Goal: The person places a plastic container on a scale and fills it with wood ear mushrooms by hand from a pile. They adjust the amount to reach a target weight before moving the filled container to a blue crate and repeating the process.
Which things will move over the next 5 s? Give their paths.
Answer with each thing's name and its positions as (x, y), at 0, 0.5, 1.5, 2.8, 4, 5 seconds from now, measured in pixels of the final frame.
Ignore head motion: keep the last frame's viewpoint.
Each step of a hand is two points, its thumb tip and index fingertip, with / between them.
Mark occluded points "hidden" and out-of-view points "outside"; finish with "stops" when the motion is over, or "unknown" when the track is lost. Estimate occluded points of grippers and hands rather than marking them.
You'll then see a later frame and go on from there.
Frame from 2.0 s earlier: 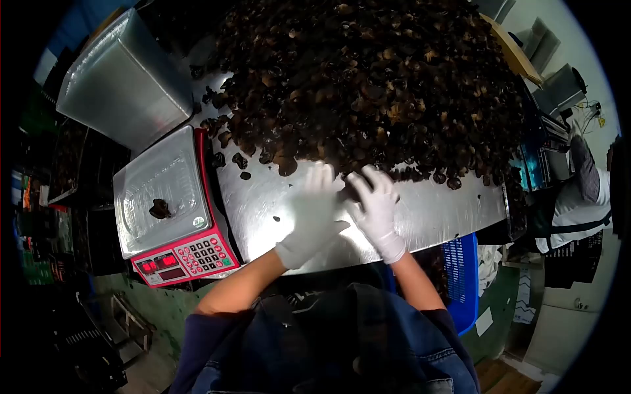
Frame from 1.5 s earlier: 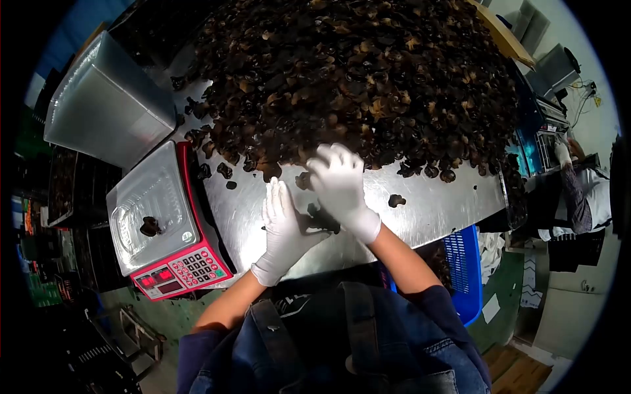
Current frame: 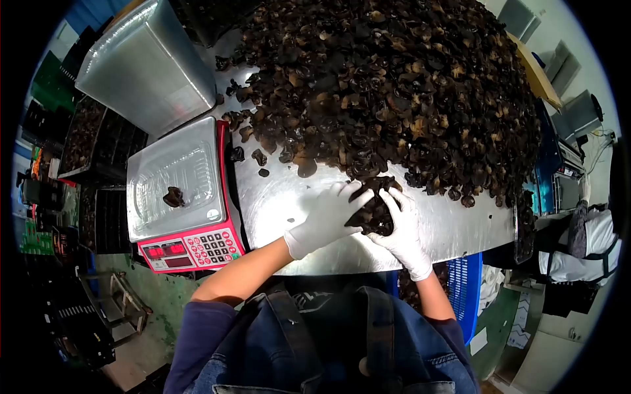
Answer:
handful of wood ear mushrooms: (375, 207) (369, 189) (163, 182) stops
small clump of wood ear mushrooms: hidden hidden hidden (346, 180) (185, 170) hidden
left hand: (358, 222)/(372, 191) (352, 201)/(357, 174) (162, 212)/(140, 173) (339, 180)/(340, 173) (185, 174)/(182, 162) (113, 201)/(113, 188)
right hand: (369, 228)/(382, 193) (372, 203)/(373, 176) (180, 188)/(163, 148) (373, 180)/(375, 159) (411, 225)/(413, 220) (142, 159)/(146, 159)

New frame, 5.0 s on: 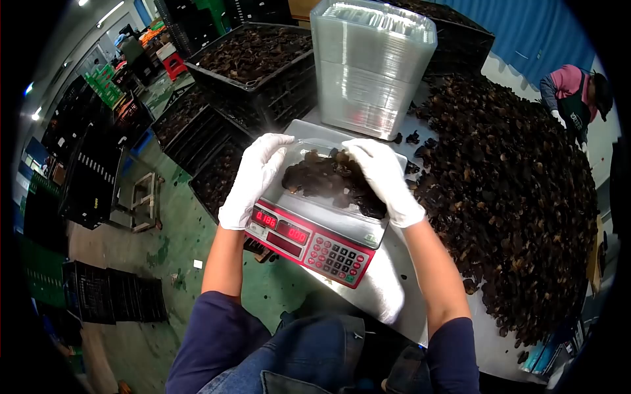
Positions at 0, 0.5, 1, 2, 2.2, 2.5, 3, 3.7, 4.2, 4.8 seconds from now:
clear plastic tray: (334, 179) (334, 179) (334, 179) (483, 296) (508, 341) (503, 377) (510, 370) (533, 353) stops
clear plastic tray: hidden hidden hidden hidden hidden hidden hidden (407, 121) (353, 190) (344, 188)
handful of wood ear mushrooms: (330, 177) (330, 177) (330, 177) (484, 301) (508, 342) (502, 379) (510, 370) (533, 353) stops
left hand: (283, 151)/(290, 140) (267, 150)/(270, 139) (392, 243)/(403, 227) (435, 215)/(437, 189) (410, 78)/(418, 53) (334, 14)/(342, 9) (333, 9)/(333, 10) (373, 147)/(407, 145) (365, 242)/(380, 224) (362, 224)/(371, 206)
right hand: (353, 149)/(347, 148) (435, 209)/(430, 203) (483, 291)/(484, 285) (506, 317)/(496, 307) (511, 370)/(508, 358) outside outside/(502, 383) (451, 301)/(463, 288) (391, 201)/(396, 186) (458, 297)/(469, 290)

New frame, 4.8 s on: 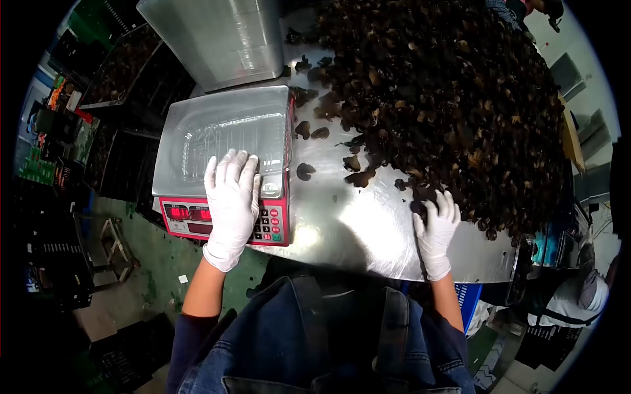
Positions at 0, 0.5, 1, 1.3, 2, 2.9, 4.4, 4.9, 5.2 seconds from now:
handful of wood ear mushrooms: hidden hidden hidden hidden hidden (413, 220) (424, 202) (306, 135) (218, 141)
left hand: (254, 178)/(252, 156) (311, 170)/(311, 148) (366, 214)/(365, 206) (364, 204)/(364, 181) (392, 210)/(399, 194) (370, 206)/(380, 196) (413, 206)/(423, 188) (290, 146)/(292, 118) (215, 156)/(209, 131)
right hand: (417, 215)/(426, 203) (437, 227)/(450, 210) (401, 186)/(403, 184) (452, 289)/(451, 279) (443, 216)/(450, 197) (419, 231)/(427, 217) (417, 211)/(431, 184) (305, 153)/(299, 103) (228, 153)/(213, 111)

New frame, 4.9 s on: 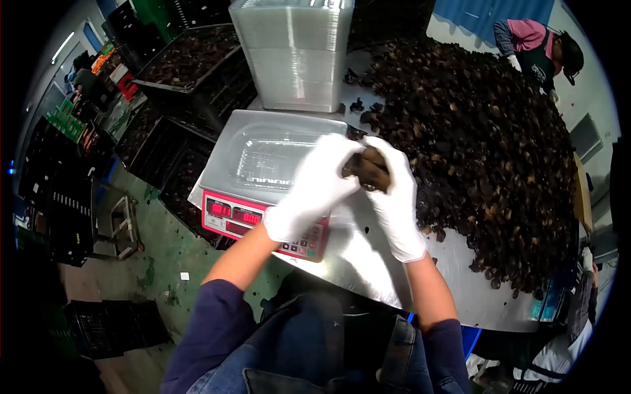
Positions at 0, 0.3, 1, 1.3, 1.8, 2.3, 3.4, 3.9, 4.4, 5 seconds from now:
handful of wood ear mushrooms: (368, 167) (281, 155) (284, 161) stops
small clump of wood ear mushrooms: hidden hidden hidden hidden (447, 245) (444, 248) (399, 185) hidden hidden hidden
left hand: (352, 174)/(360, 152) (274, 167)/(273, 145) (265, 180)/(269, 136) (397, 222)/(408, 202) (406, 226)/(409, 221) (428, 243)/(436, 227) (274, 135)/(276, 127) (267, 153)/(263, 131) (363, 216)/(371, 201) (407, 221)/(413, 210)
right hand: (364, 182)/(369, 141) (287, 168)/(284, 128) (436, 254)/(443, 235) (449, 262)/(456, 248) (453, 253)/(461, 245) (427, 264)/(452, 240) (408, 190)/(405, 180) (369, 161)/(374, 135) (478, 225)/(482, 219) (428, 260)/(447, 244)

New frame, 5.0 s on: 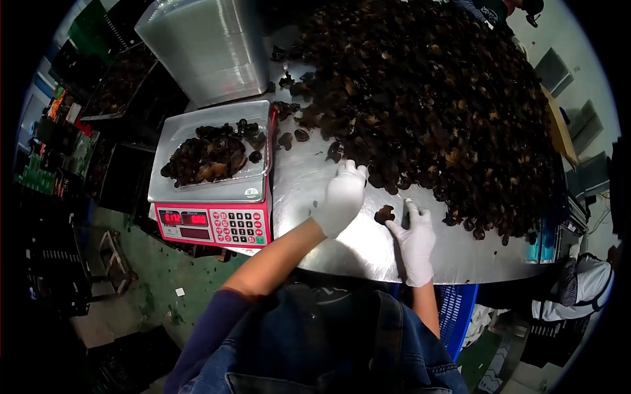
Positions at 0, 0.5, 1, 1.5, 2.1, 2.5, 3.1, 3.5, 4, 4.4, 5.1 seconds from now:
clear plastic tray: (213, 156) (213, 156) (213, 156) (213, 156) (224, 153) (335, 183) (487, 276) (491, 271) (500, 268) stops
handful of wood ear mushrooms: (207, 158) (207, 158) (207, 158) (207, 158) (221, 154) (334, 184) (487, 276) (491, 271) (500, 268) stops
left hand: (357, 186)/(362, 173) (296, 177)/(294, 168) (160, 139)/(153, 132) (151, 147)/(161, 137) (173, 148)/(177, 140) (279, 162)/(281, 140) (443, 214)/(450, 177) outside (186, 3)/outside outside (265, 204)/(270, 171)
right hand: (391, 223)/(409, 202) (384, 211)/(388, 204) (243, 144)/(244, 131) (274, 135)/(275, 117) (268, 121)/(258, 132) (405, 181)/(388, 174) (504, 311)/(502, 300) (502, 306)/(502, 299) (508, 311)/(510, 304) (283, 226)/(283, 196) (409, 227)/(424, 206)

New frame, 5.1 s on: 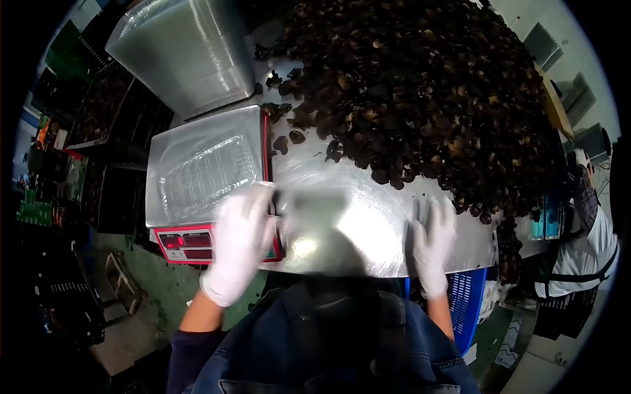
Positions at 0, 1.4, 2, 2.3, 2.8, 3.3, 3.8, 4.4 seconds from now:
handful of wood ear mushrooms: hidden (387, 190) (374, 198) (388, 206) (383, 192) (387, 184) (289, 152) (198, 172)
left hand: (270, 220)/(271, 187) (362, 175)/(363, 159) (348, 215)/(334, 179) (358, 233)/(335, 181) (367, 216)/(371, 160) (376, 194)/(381, 174) (272, 163)/(270, 137) (195, 203)/(183, 154)
right hand: (419, 224)/(433, 201) (406, 186)/(419, 166) (382, 180)/(375, 178) (394, 243)/(435, 200) (378, 223)/(403, 171) (386, 198)/(390, 172) (292, 169)/(284, 130) (213, 185)/(201, 132)

